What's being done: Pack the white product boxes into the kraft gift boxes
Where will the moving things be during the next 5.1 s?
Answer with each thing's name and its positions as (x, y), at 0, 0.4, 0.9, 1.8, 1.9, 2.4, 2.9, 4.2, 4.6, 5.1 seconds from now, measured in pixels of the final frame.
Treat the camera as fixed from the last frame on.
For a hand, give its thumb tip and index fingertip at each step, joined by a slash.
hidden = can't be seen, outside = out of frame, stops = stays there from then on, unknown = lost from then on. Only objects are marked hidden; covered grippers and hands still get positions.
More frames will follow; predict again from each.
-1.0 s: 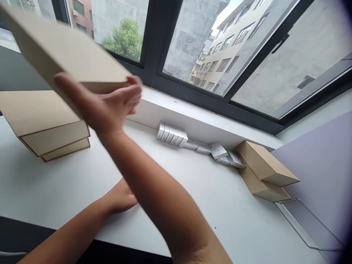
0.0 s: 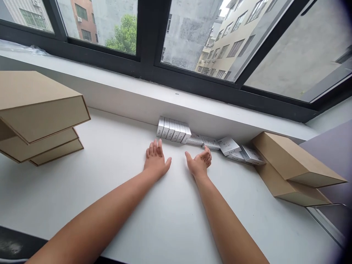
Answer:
white product box: (176, 131) (176, 131) (175, 129) (168, 128) (168, 128) (166, 143) (173, 159) (188, 156) (191, 157) (180, 160)
white product box: (171, 130) (171, 130) (170, 127) (163, 126) (163, 126) (161, 138) (172, 150) (182, 147) (185, 146) (176, 145)
white product box: (166, 128) (166, 128) (166, 125) (159, 124) (159, 124) (157, 134) (169, 145) hidden hidden hidden
white product box: (161, 127) (161, 127) (161, 122) (155, 122) (155, 122) (152, 132) (167, 142) (161, 144) stops
left hand: (170, 159)/(160, 142) (182, 137)/(160, 123) (175, 136)/(165, 123) (169, 135)/(156, 123) (169, 136)/(156, 124) (165, 149)/(150, 134) unknown
right hand: (187, 153)/(203, 147) (185, 154)/(200, 146) (185, 155)/(199, 146) (185, 154)/(198, 147) (185, 154)/(198, 147) (179, 156)/(190, 144) (172, 169)/(175, 152) (182, 160)/(189, 150) (182, 159)/(194, 149) (199, 163)/(188, 144)

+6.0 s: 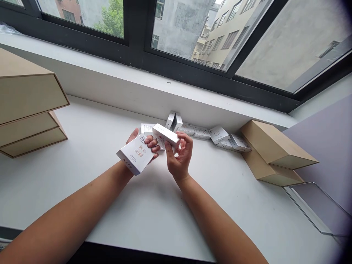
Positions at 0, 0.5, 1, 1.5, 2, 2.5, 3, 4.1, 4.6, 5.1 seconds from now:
white product box: (135, 155) (134, 155) (130, 156) (147, 156) (168, 158) (187, 159) (183, 154) (178, 151) stops
white product box: (166, 136) (155, 144) (158, 148) (159, 144) (175, 142) (186, 148) (184, 146) (178, 145) stops
white product box: hidden hidden hidden hidden (151, 141) (154, 141) (155, 127) (148, 155) (148, 159) (152, 160)
white product box: (147, 129) (147, 129) (147, 129) (147, 129) (147, 129) (150, 129) (156, 132) (147, 138) (150, 137) (136, 143)
left hand: (139, 126)/(144, 143) (141, 127)/(153, 134) (140, 129)/(158, 132) (145, 135)/(143, 129) (150, 136)/(147, 126) (154, 149)/(151, 134) (158, 141)/(151, 121) (154, 156)/(149, 131) (159, 149)/(151, 131) (155, 172)/(148, 149)
right hand: (168, 144)/(177, 137) (165, 155)/(166, 156) (167, 151)/(170, 150) (155, 157)/(158, 146) (163, 156)/(169, 133) (184, 157)/(191, 149) (184, 156)/(189, 148) (177, 154)/(183, 137) stops

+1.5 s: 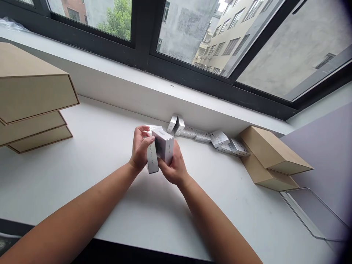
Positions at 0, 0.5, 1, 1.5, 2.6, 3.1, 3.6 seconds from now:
white product box: (152, 156) (172, 159) (189, 161) (185, 156) (180, 153) stops
white product box: (164, 145) (180, 144) (188, 151) (186, 149) (180, 147) stops
white product box: hidden (157, 142) (158, 142) (158, 128) (151, 156) (151, 160) (155, 160)
white product box: (154, 129) (154, 129) (154, 131) (159, 133) (151, 139) (154, 138) (141, 144)
left hand: (151, 136)/(149, 130) (157, 138)/(154, 128) (158, 150)/(155, 135) (160, 142)/(154, 122) (158, 156)/(152, 132) (163, 150)/(155, 132) (158, 173)/(151, 149)
right hand: (160, 158)/(163, 148) (168, 157)/(174, 136) (185, 159)/(193, 151) (185, 158)/(190, 150) (179, 156)/(185, 140) stops

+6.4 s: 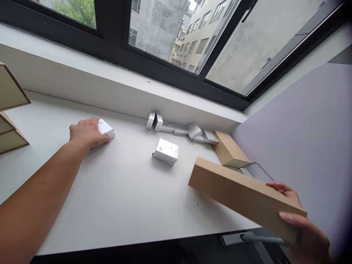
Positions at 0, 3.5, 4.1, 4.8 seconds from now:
kraft gift box: (245, 197) (141, 186) stops
white product box: (164, 156) (201, 194) (135, 208) hidden
white product box: (166, 150) (216, 189) (135, 199) (151, 199)
white product box: (105, 128) (75, 126) (75, 126) (91, 118)
white product box: (108, 135) (78, 137) (78, 137) (98, 126)
left hand: (110, 135)/(98, 123) outside (85, 147)/(68, 129) (98, 132)/(94, 118)
right hand: (290, 198)/(269, 179) (211, 221)/(204, 164) (145, 227)/(126, 173) (105, 227)/(125, 207)

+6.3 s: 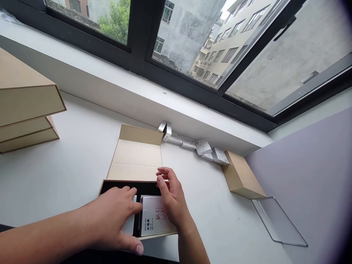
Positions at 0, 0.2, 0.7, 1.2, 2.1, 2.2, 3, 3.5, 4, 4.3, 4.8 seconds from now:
kraft gift box: (137, 198) (137, 198) (146, 199) (137, 187) (137, 190) (151, 178) (2, 70) stops
white product box: (126, 215) (127, 218) (125, 217) (115, 202) hidden hidden hidden hidden hidden hidden hidden
white product box: (162, 127) (162, 127) (162, 127) (162, 127) (162, 127) (162, 127) (162, 127) (162, 127) (163, 128) (160, 124) (140, 137)
white product box: (168, 131) (168, 131) (168, 131) (168, 131) (168, 131) (168, 131) (168, 131) (168, 131) (169, 130) (163, 126) (143, 147)
white product box: (175, 139) (175, 139) (175, 139) (175, 139) (175, 139) (175, 139) (175, 139) (175, 139) (175, 139) (175, 137) (163, 159)
white product box: (189, 144) (189, 144) (189, 144) (189, 144) (189, 144) (189, 144) (189, 144) (189, 144) (189, 142) (189, 142) (181, 158)
left hand: (146, 249)/(135, 218) (137, 255)/(136, 216) (100, 253)/(139, 195) (97, 221)/(104, 159) (77, 193)/(74, 161) (64, 196)/(55, 154) unknown
right hand: (160, 177)/(158, 171) (168, 159)/(167, 157) (146, 137)/(142, 132) (165, 205)/(167, 199) (162, 197)/(159, 179) (168, 184)/(164, 167) unknown

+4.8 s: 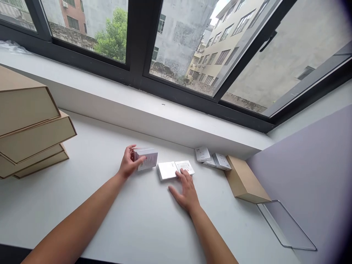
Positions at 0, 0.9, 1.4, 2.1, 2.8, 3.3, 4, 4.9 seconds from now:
white product box: (144, 152) (145, 170) (145, 169) (146, 170) (146, 171) (145, 172) stops
white product box: (147, 161) (143, 158) (136, 154) (146, 163) stops
white product box: (167, 171) (164, 209) (164, 209) (164, 209) (164, 209) (166, 190) (168, 209) (168, 221)
white product box: (184, 168) (187, 189) (194, 185) (180, 194) (182, 215) (176, 190) (185, 206) (179, 226)
left hand: (143, 155)/(138, 146) (143, 172)/(134, 153) (139, 165)/(127, 151) (145, 177)/(138, 157) (144, 177)/(140, 158) (144, 178)/(139, 157) (160, 247)/(171, 231) (148, 178)/(146, 160)
right hand: (172, 186)/(176, 173) (185, 195)/(201, 188) (186, 189)/(204, 180) (195, 221)/(172, 200) (193, 224)/(179, 202) (176, 204)/(177, 185) (178, 205)/(191, 201) (190, 244)/(175, 212)

